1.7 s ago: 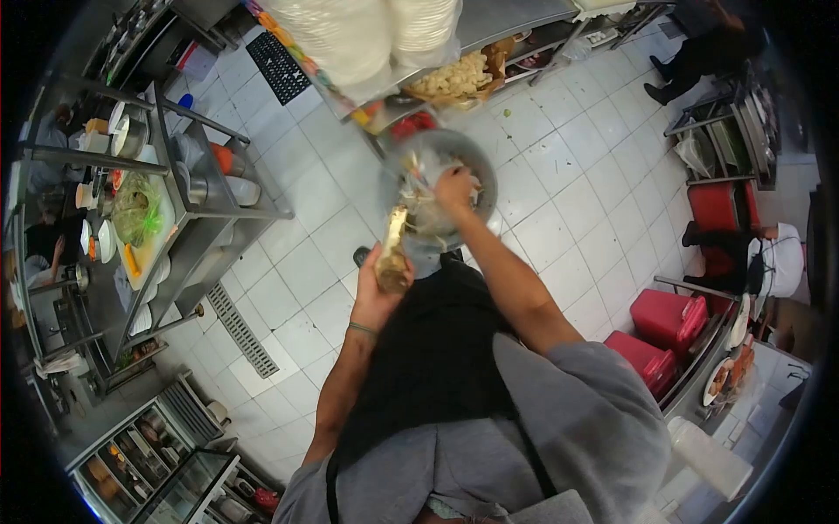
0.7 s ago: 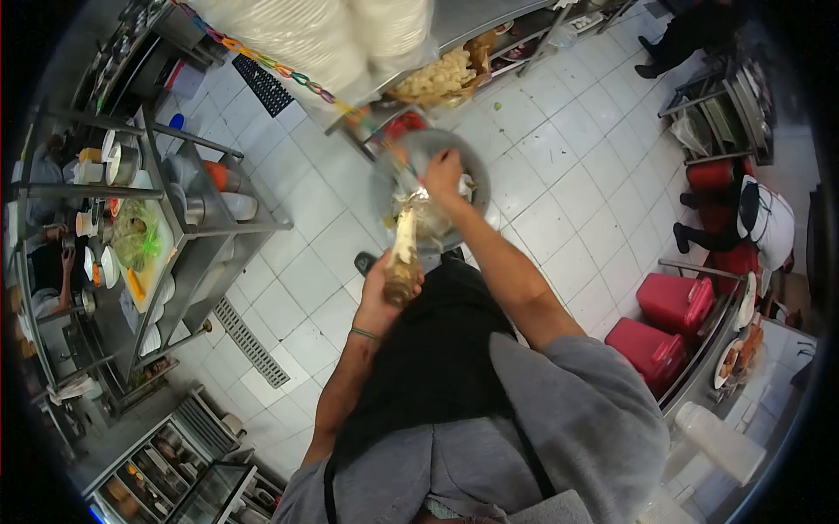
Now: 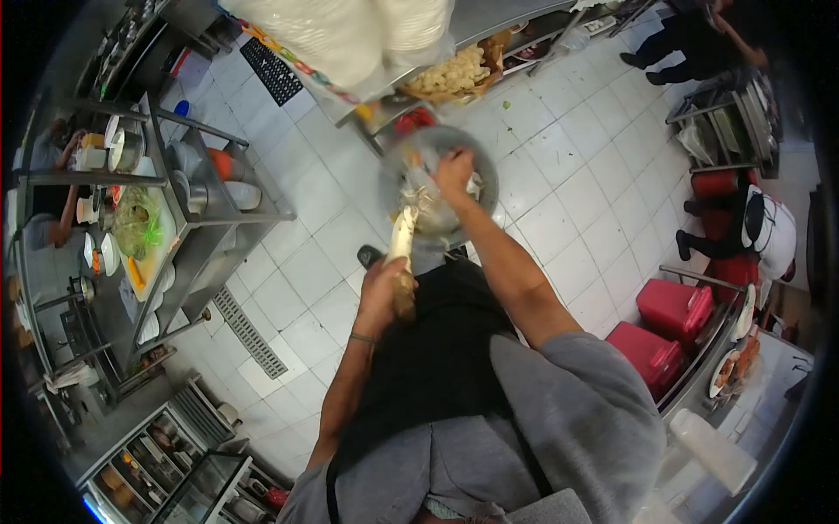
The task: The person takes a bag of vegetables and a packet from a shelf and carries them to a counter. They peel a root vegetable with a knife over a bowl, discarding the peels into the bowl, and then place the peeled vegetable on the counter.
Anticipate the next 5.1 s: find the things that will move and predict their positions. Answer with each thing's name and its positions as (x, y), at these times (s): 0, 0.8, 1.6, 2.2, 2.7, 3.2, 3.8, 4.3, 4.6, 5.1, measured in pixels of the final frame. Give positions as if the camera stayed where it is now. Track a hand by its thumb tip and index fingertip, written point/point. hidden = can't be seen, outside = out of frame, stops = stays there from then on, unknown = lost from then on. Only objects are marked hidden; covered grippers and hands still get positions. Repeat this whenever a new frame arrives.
long pale root vegetable: (401, 258) (399, 248) (394, 240) (393, 241) (393, 247) (361, 240) (404, 259) (414, 266) (406, 259) (403, 255)
peeler on a colorful chain: (430, 170) (425, 169) (411, 178) (420, 172) (415, 173) (429, 174) (405, 196) (417, 176) (409, 191) (415, 173)
left hand: (404, 261)/(406, 261) (406, 255)/(396, 242) (398, 256)/(382, 233) (396, 260)/(382, 235) (399, 259)/(400, 238) (328, 209)/(373, 193) (386, 209)/(410, 215) (402, 214)/(431, 224) (396, 209)/(419, 225) (390, 211)/(410, 219)
right hand: (448, 151)/(452, 150) (449, 143)/(451, 144) (433, 159)/(439, 158) (432, 157)/(437, 157) (437, 166)/(440, 167) (448, 160)/(439, 163) (416, 170)/(416, 171) (433, 158)/(438, 153) (425, 162)/(424, 166) (423, 157)/(422, 159)

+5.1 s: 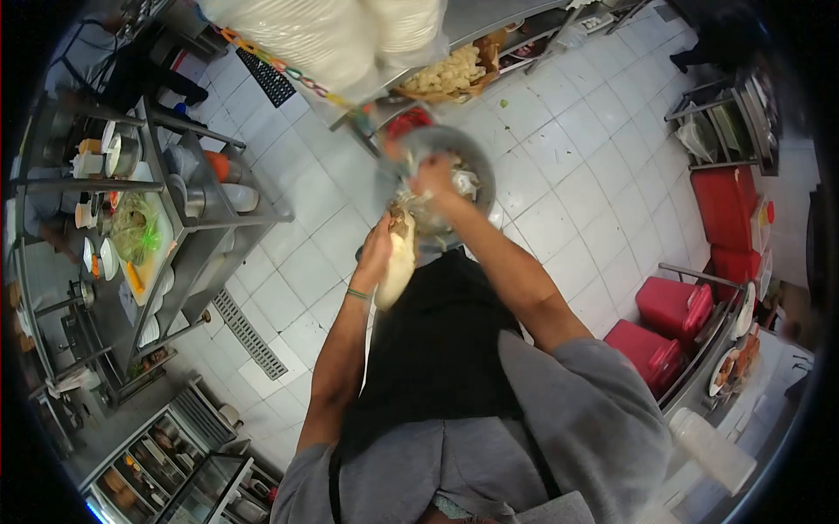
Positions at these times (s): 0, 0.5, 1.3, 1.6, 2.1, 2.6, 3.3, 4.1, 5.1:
long pale root vegetable: (399, 258) (399, 257) (418, 264) (426, 275) (377, 257) (392, 226) (375, 251) (421, 246) (403, 269)
peeler on a colorful chain: (409, 176) (400, 187) (419, 195) (410, 182) (416, 172) (400, 180) (364, 203) (391, 201) (426, 186)
left hand: (384, 213)/(405, 221) (395, 208)/(415, 222) (406, 218)/(425, 229) (406, 227)/(425, 238) (362, 214)/(383, 225) (402, 192)/(415, 198) (374, 218)/(389, 226) (397, 205)/(426, 206) (376, 228)/(402, 223)
right hand: (417, 159)/(416, 161) (409, 165)/(410, 162) (418, 163)/(417, 163) (413, 166)/(414, 167) (430, 158)/(437, 153) (408, 207)/(411, 210) (449, 223)/(451, 219) (426, 204)/(426, 216) (427, 184)/(429, 184)

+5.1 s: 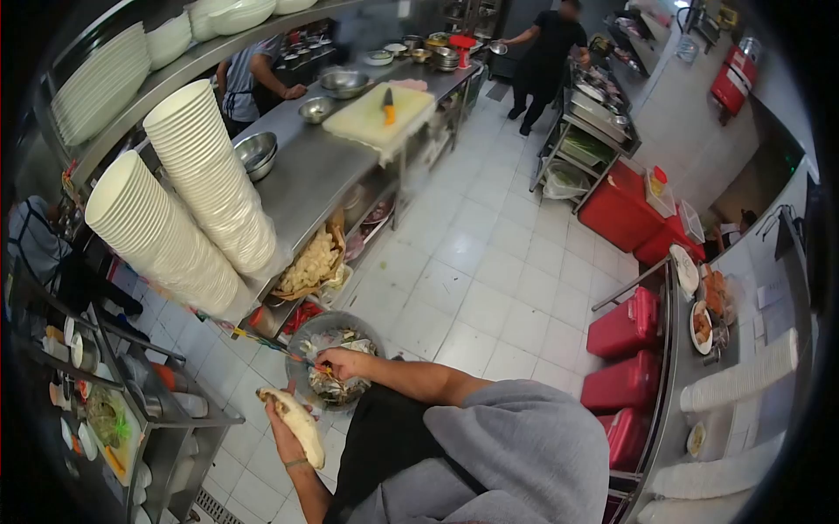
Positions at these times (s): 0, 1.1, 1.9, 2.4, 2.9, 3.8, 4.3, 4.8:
long pale root vegetable: (298, 423) (320, 438) (331, 428) (345, 435) (348, 425) (333, 427) (337, 405) (333, 416)
peeler on a colorful chain: (312, 363) (327, 322) (320, 332) (321, 335) (319, 332) (311, 323) (307, 319) (298, 334)
left hand: (267, 399)/(286, 392) (282, 421)/(299, 416) (292, 413)/(307, 406) (306, 416)/(324, 413) (310, 408)/(321, 405) (297, 409)/(313, 401) (299, 379)/(324, 376) (298, 401)/(317, 397)
right hand: (313, 361)/(314, 361) (326, 301)/(325, 303) (336, 342)/(334, 335) (340, 352)/(340, 346) (333, 354)/(312, 345) (309, 354)/(302, 348) (306, 326)/(306, 318) (300, 339)/(302, 308)

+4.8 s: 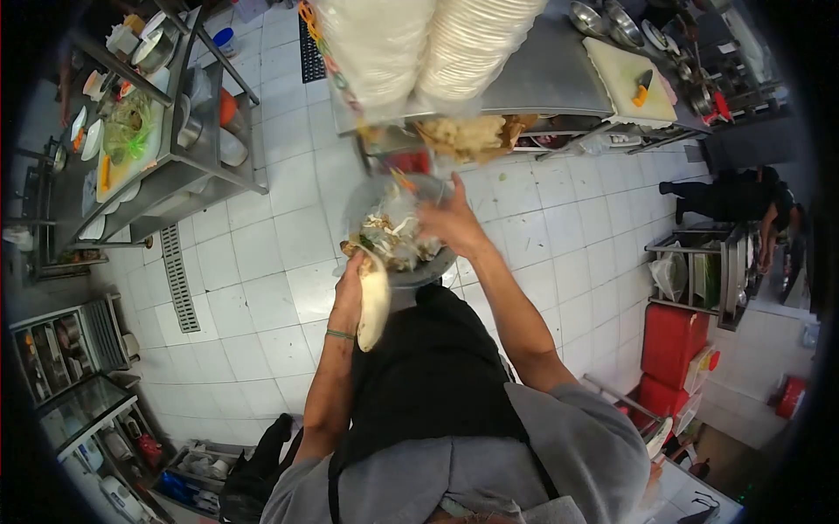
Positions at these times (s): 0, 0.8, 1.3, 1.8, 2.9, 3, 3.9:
long pale root vegetable: (374, 295) (331, 326) (328, 314) (328, 313) (379, 315) (381, 313) (370, 309)
peeler on a colorful chain: (422, 199) (457, 119) (432, 123) (450, 186) (389, 245) (392, 245) (373, 247)
left hand: (354, 253)/(375, 262) (307, 289)/(334, 299) (304, 272)/(325, 282) (310, 273)/(332, 282) (379, 266)/(396, 286) (381, 266)/(398, 287) (369, 264)/(387, 284)
right hand: (423, 208)/(447, 176) (450, 112)/(461, 112) (438, 119)/(449, 117) (454, 169)/(459, 169) (395, 227)/(394, 222) (399, 226)/(396, 222) (385, 227)/(387, 226)

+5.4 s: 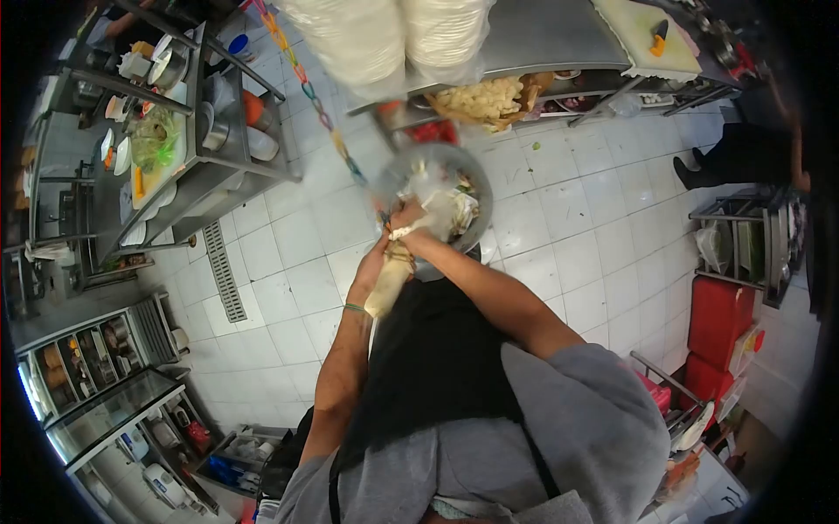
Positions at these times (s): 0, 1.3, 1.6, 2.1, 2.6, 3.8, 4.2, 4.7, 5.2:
long pale root vegetable: (391, 278) (407, 277) (406, 289) (408, 276) (407, 276) (415, 283) (403, 270) (413, 273) (422, 281)
peeler on a colorful chain: (389, 223) (406, 204) (420, 184) (402, 213) (413, 199) (411, 199) (409, 199) (422, 197) (415, 200)
left hand: (385, 231)/(407, 244) (402, 242)/(423, 252) (401, 252)/(421, 266) (395, 236)/(415, 244) (400, 235)/(416, 249) (399, 241)/(419, 251) (391, 238)/(412, 245) (398, 235)/(418, 243) (400, 237)/(419, 243)
right hand: (395, 204)/(397, 206) (413, 185)/(416, 184) (430, 165)/(436, 165) (412, 190)/(415, 191) (423, 181)/(422, 184) (420, 182)/(423, 176) (425, 186)/(423, 188) (441, 179)/(444, 176) (432, 188)/(439, 185)

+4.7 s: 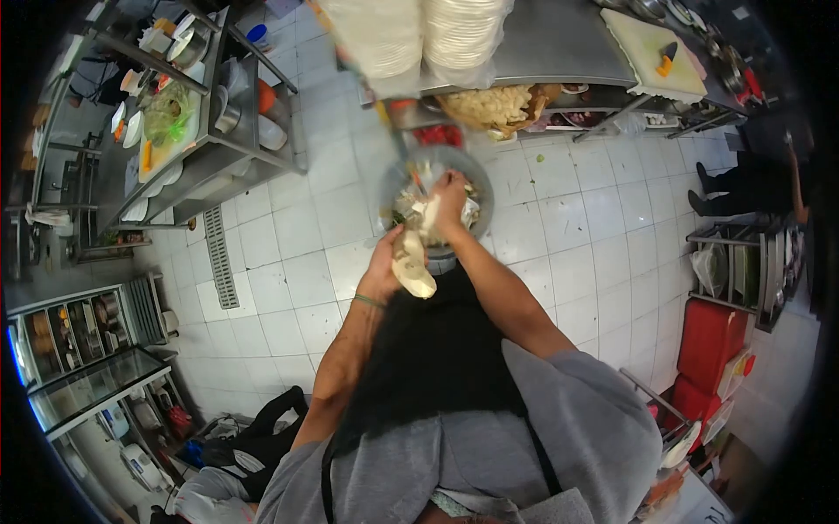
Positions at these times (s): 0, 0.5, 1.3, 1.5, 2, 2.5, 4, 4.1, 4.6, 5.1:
long pale root vegetable: (412, 263) (420, 274) (413, 265) (399, 261) (394, 271) (394, 275) (400, 271) (399, 272) (406, 271) (398, 276)
peeler on a colorful chain: (426, 191) (419, 195) (424, 175) (436, 171) (417, 186) (428, 178) (414, 197) (415, 198) (393, 220) (430, 183)
left hand: (400, 225)/(419, 235) (402, 229)/(419, 236) (399, 229)/(421, 240) (392, 229)/(412, 236) (388, 226)/(404, 237) (385, 226)/(400, 238) (391, 216)/(408, 227) (393, 218)/(410, 230) (386, 214)/(405, 217) (388, 226)/(407, 239)
right hand: (446, 175)/(448, 173) (436, 184)/(443, 182) (443, 158)/(451, 153) (444, 162)/(450, 160) (440, 168)/(443, 167) (436, 168)/(438, 166) (426, 182)/(434, 173) (428, 185)/(435, 177) (404, 200)/(412, 192) (445, 168)/(450, 173)

